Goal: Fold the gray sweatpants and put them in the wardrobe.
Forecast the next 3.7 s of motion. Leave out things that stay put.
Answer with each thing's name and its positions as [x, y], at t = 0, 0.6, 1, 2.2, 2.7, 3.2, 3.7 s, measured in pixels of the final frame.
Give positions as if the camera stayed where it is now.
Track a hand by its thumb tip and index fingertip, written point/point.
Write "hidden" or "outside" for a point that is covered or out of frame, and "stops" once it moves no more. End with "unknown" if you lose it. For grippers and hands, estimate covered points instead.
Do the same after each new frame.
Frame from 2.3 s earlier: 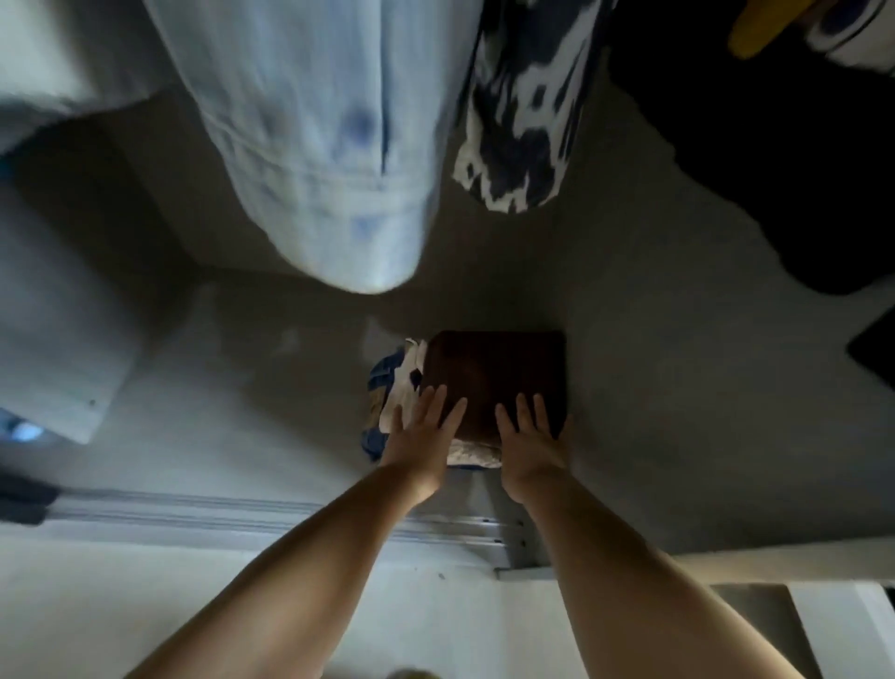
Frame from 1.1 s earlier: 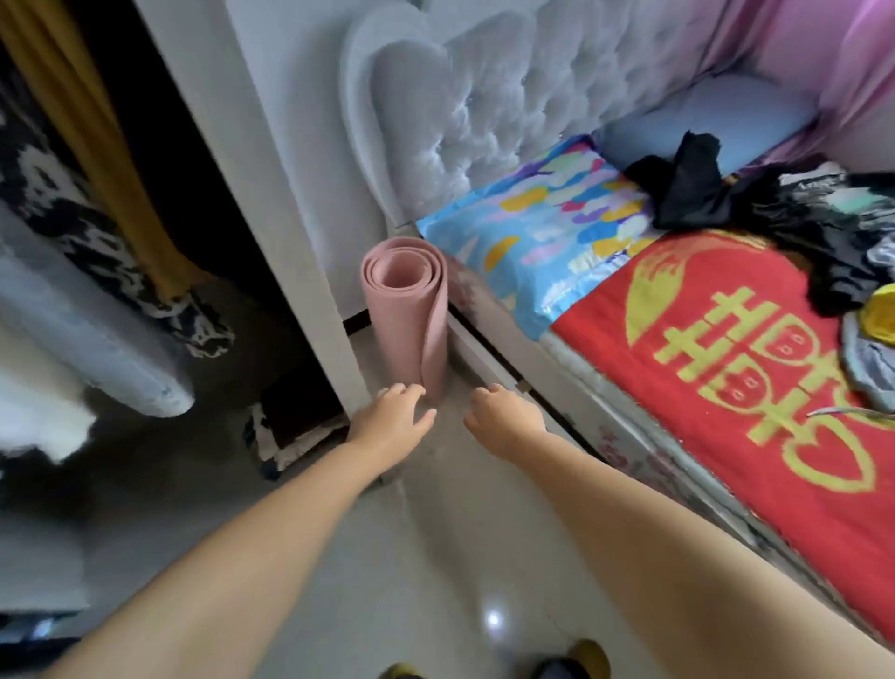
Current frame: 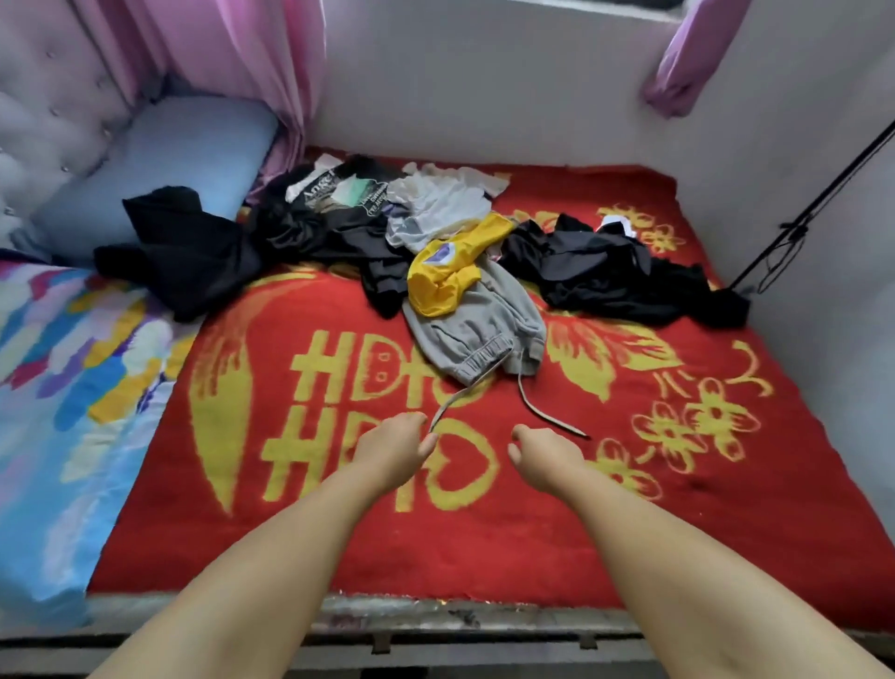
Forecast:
gray sweatpants: [478, 329] [478, 329] [481, 324] [448, 387] [509, 442] [467, 276] [459, 126]
left hand: [436, 430]/[422, 424] [470, 379]/[464, 369] [478, 380]/[473, 346] [396, 455]/[393, 463] [440, 523]/[435, 515] [380, 194]/[389, 198] [393, 146]/[373, 154]
right hand: [509, 439]/[515, 439] [541, 367]/[538, 365] [532, 358]/[533, 333] [508, 416]/[505, 415] [605, 473]/[587, 479] [566, 167]/[561, 168] [545, 180]/[535, 91]

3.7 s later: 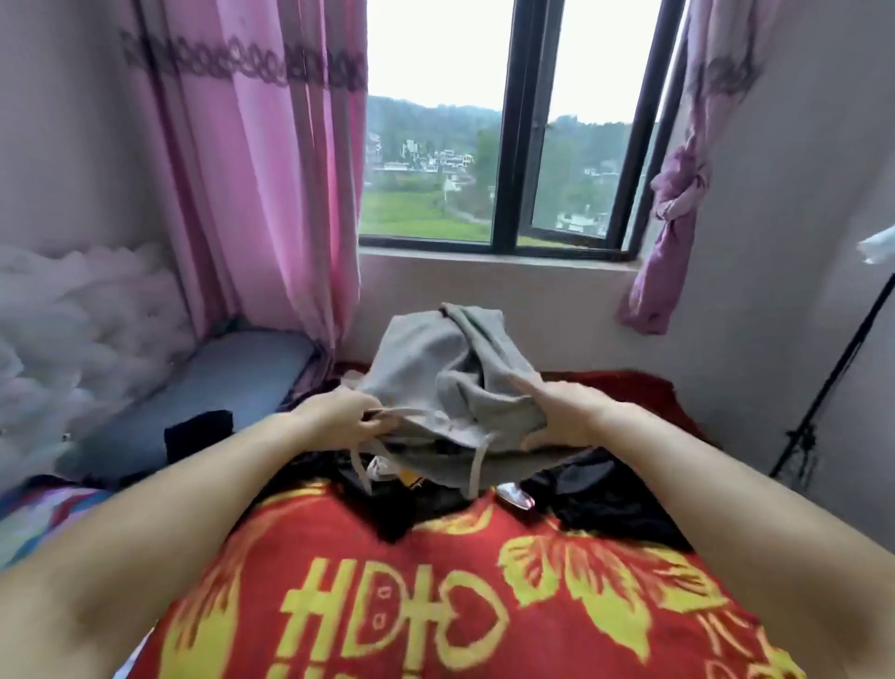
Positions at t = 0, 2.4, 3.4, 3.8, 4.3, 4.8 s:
gray sweatpants: [450, 392] [337, 399] outside outside [398, 630] [412, 647]
left hand: [391, 423]/[375, 426] [389, 350]/[403, 322] [398, 587]/[403, 578] [374, 578]/[374, 568] [482, 613]/[484, 591] outside
right hand: [524, 447]/[508, 373] [488, 293]/[478, 273] [500, 588]/[505, 585] [491, 573]/[510, 579] [545, 575]/[564, 559] [556, 582]/[553, 577]

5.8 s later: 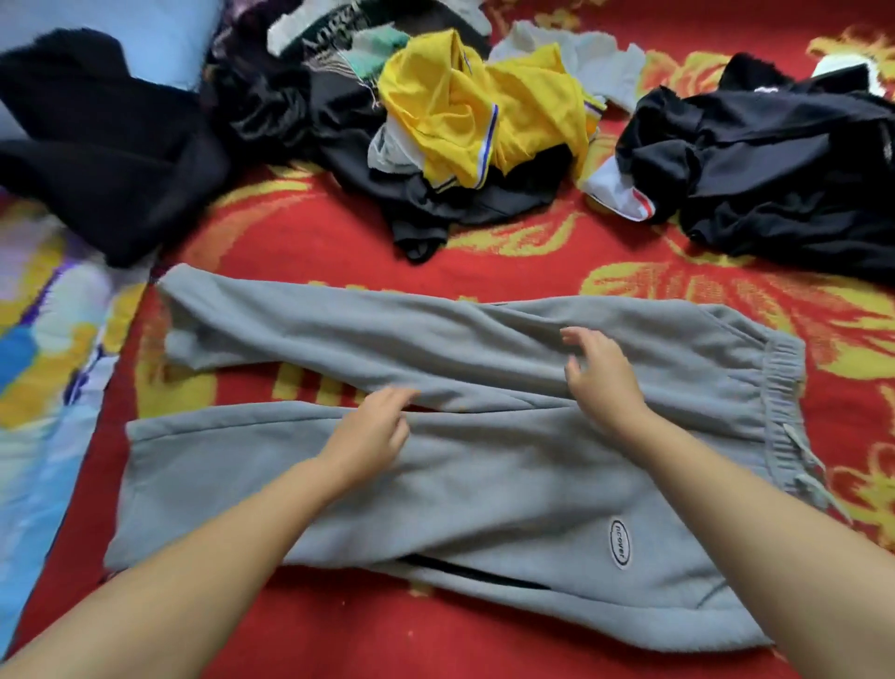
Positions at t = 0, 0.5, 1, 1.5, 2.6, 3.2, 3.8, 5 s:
gray sweatpants: [461, 441] [441, 444] [420, 414] [431, 404] [406, 410] [423, 424] [423, 427] [540, 394]
left hand: [399, 417]/[412, 392] [227, 333]/[252, 299] [127, 161]/[136, 155] [151, 420]/[166, 389] [145, 389]/[147, 377] [142, 478]/[127, 496] [223, 528]/[232, 473] [519, 438]/[512, 449]
right hand: [574, 361]/[563, 334] [399, 383]/[398, 375] [457, 272]/[455, 264] [386, 433]/[380, 399] [413, 386]/[418, 381] [354, 555]/[350, 522] [444, 562]/[428, 511] [829, 460]/[847, 470]

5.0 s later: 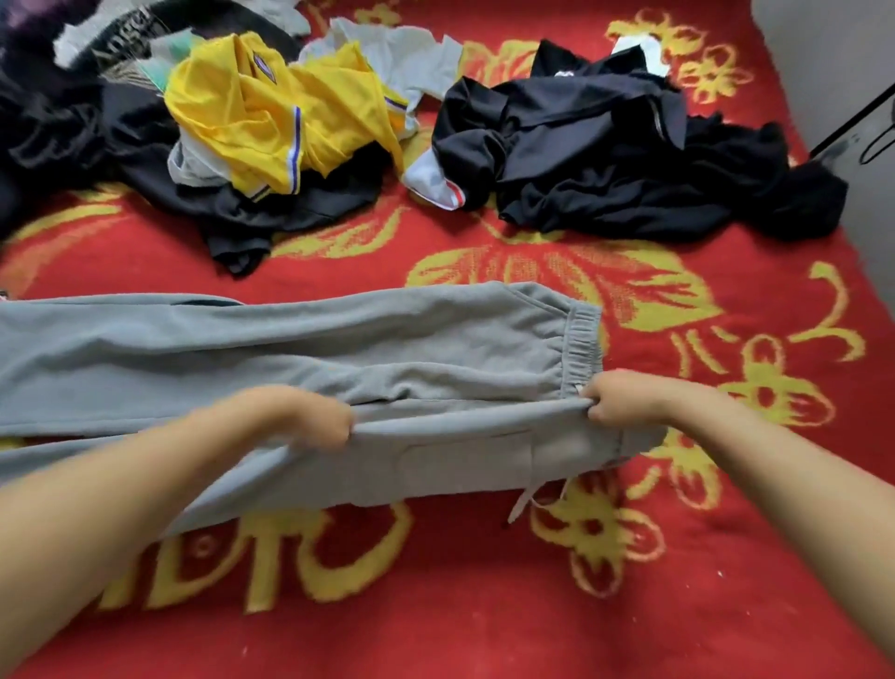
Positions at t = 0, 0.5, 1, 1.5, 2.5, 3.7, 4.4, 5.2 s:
gray sweatpants: [350, 392] [344, 360] [311, 374] [270, 374] [247, 353] [293, 371] [367, 372] [399, 356]
left hand: [327, 438]/[331, 450] [402, 343]/[396, 304] [233, 433]/[235, 401] [95, 511]/[41, 454] outside [158, 380]/[162, 339] [188, 403]/[150, 364] [376, 328]/[387, 287]
right hand: [598, 411]/[605, 418] [504, 340]/[502, 306] [393, 338]/[386, 308] [180, 367]/[171, 343] [163, 326]/[173, 288] [153, 330]/[145, 319] [260, 400]/[269, 361] [355, 275]/[366, 268]

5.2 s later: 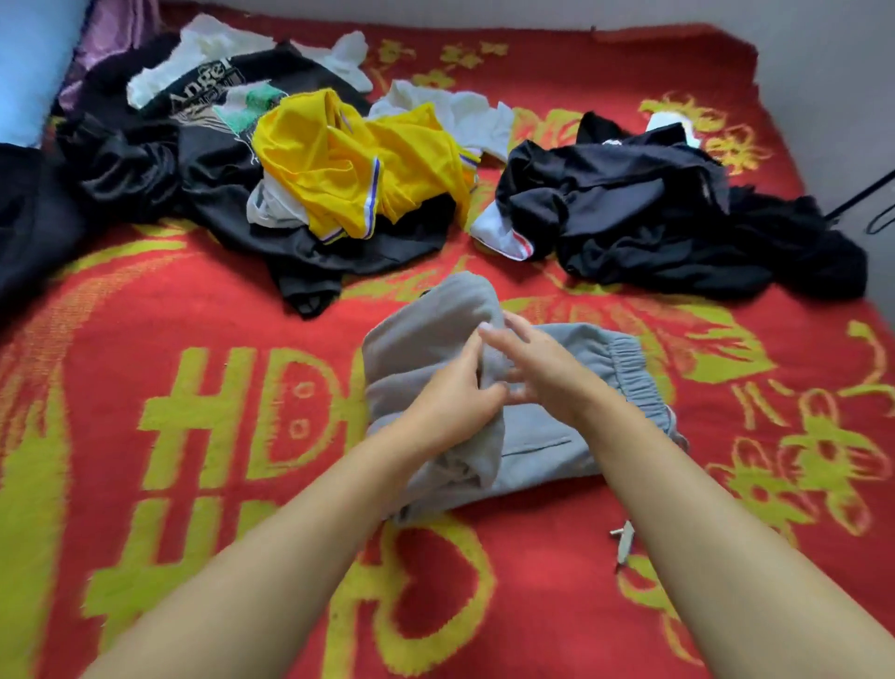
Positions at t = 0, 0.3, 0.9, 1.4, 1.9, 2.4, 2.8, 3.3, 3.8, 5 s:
gray sweatpants: [496, 406] [516, 408] [526, 400] [641, 404] [602, 403] [578, 427] [562, 436] [556, 430] [568, 433] [561, 415]
left hand: [501, 380]/[506, 339] [465, 407]/[448, 378] [458, 364]/[440, 341] [629, 358]/[626, 320] [556, 318]/[538, 336] [530, 391]/[519, 403] [525, 336]/[486, 347] [471, 331]/[469, 356] [471, 398]/[470, 427] [506, 463]/[533, 420]
right hand: [477, 326]/[475, 318] [531, 390]/[548, 353] [511, 409]/[508, 376] [713, 376]/[724, 361] [672, 452]/[668, 430] [646, 435]/[654, 419] [637, 356]/[648, 375] [665, 372]/[658, 402] [670, 440]/[665, 457] [575, 514]/[560, 438]

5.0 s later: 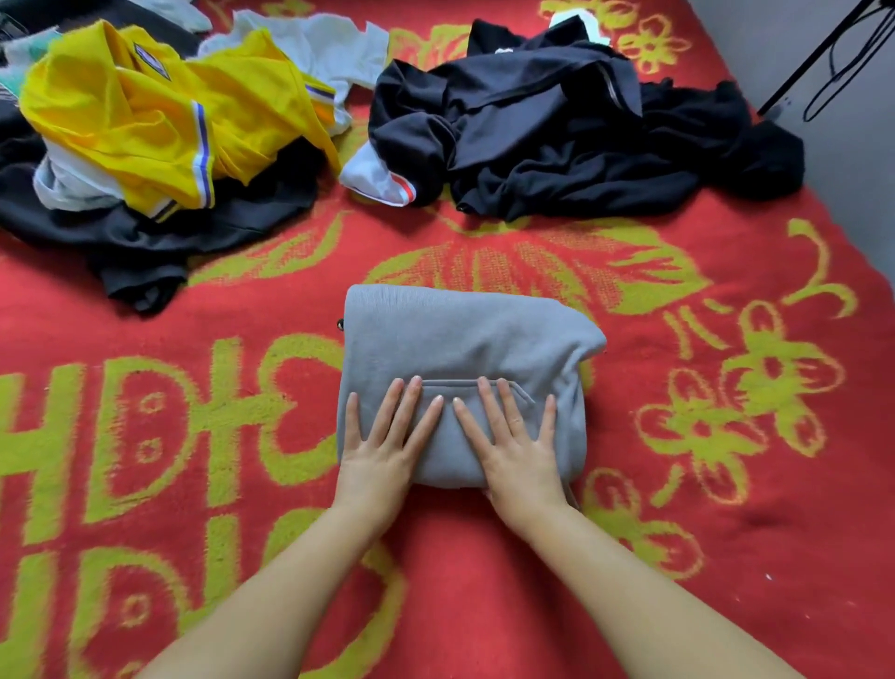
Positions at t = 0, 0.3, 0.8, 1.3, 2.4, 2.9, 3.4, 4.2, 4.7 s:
gray sweatpants: [464, 381] [465, 352] [340, 389] outside hidden hidden hidden outside hidden
left hand: [403, 449]/[427, 393] [398, 418]/[422, 390] [270, 480]/[292, 413] outside unknown
right hand: [497, 490]/[469, 407] [488, 402]/[463, 367] [401, 403]/[363, 356] outside unknown

